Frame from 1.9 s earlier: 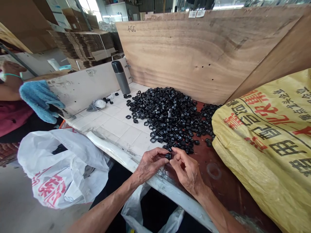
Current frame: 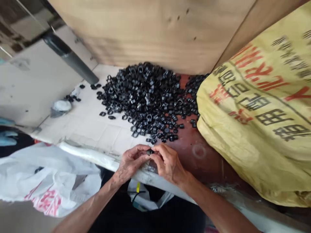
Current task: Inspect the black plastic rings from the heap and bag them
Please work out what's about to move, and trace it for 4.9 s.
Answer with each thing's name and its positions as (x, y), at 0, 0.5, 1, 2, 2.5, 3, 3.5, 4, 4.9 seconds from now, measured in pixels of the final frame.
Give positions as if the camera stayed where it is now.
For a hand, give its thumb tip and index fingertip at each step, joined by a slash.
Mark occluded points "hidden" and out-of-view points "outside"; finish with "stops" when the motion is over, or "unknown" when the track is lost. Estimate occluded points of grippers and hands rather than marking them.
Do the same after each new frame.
black plastic ring: (150, 152) (146, 158) hidden hidden hidden hidden hidden hidden hidden
left hand: (149, 156)/(149, 151) (145, 162)/(148, 154) (151, 216)/(155, 207) (146, 150)/(149, 144) (151, 154)/(151, 145) (151, 157)/(151, 147) (151, 157)/(151, 149) (150, 158)/(150, 149) (147, 155)/(149, 146)
right hand: (153, 155)/(150, 155) (148, 160)/(150, 156) (166, 146)/(167, 147) (161, 147)/(161, 145) (157, 151)/(154, 146) (155, 153)/(153, 149) (154, 151)/(152, 145) (156, 150)/(159, 157) (153, 152)/(148, 148)

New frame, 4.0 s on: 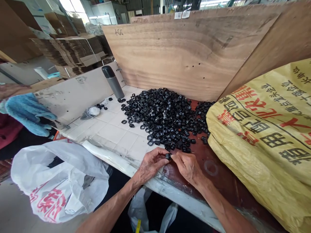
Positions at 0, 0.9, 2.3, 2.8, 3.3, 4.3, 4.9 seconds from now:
right hand: (173, 157)/(175, 165) (172, 157)/(168, 153) (171, 157)/(170, 153) unknown

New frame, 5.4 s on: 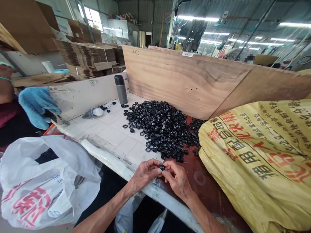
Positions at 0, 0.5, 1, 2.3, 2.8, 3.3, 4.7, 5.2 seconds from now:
left hand: (163, 170)/(164, 167) (156, 207)/(162, 203) (163, 162)/(165, 157) (165, 158)/(166, 154) (165, 161)/(165, 154) (166, 163)/(166, 157) stops
right hand: (164, 171)/(163, 168) (178, 170)/(179, 169) (180, 167)/(178, 165) (168, 159)/(164, 155) (168, 160)/(166, 157) (169, 161)/(166, 160) (169, 160)/(169, 167) (167, 162)/(167, 164)

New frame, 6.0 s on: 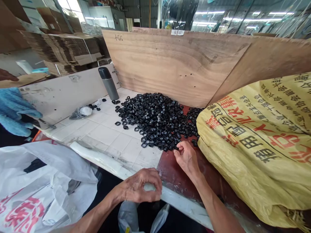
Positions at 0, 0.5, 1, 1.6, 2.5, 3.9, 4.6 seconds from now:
black plastic ring: hidden hidden (159, 154) (160, 157) (159, 156) (159, 157) (154, 179)
left hand: (159, 192)/(162, 192) (161, 152)/(162, 148) (160, 157)/(159, 155) (160, 161)/(164, 152) (160, 162)/(161, 156) (160, 162)/(160, 155) (151, 185)/(157, 178)
right hand: (176, 150)/(177, 149) (176, 152)/(174, 150) (171, 155)/(168, 151) (163, 157)/(162, 154) (163, 158)/(161, 153) (163, 158)/(163, 158) (158, 165)/(164, 170)

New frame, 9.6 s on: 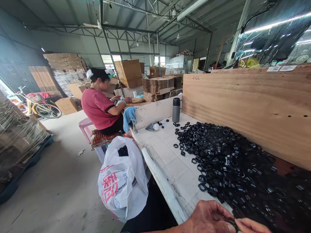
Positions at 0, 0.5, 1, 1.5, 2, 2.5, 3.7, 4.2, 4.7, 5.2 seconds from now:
black plastic ring: (233, 225) (233, 222) (236, 224) (235, 220) (236, 223) (240, 231) hidden hidden hidden hidden
black plastic ring: hidden hidden hidden hidden hidden hidden hidden (221, 206) (225, 215) (235, 222)
black plastic ring: hidden hidden hidden outside outside outside hidden outside (243, 228) (239, 226)
left hand: (237, 232)/(231, 219) outside/(233, 220) (242, 232)/(236, 221) (238, 227)/(236, 217) (239, 229)/(236, 218) (239, 232)/(239, 223) outside (217, 201)/(222, 203) (223, 218)/(228, 211) (234, 229)/(238, 219)

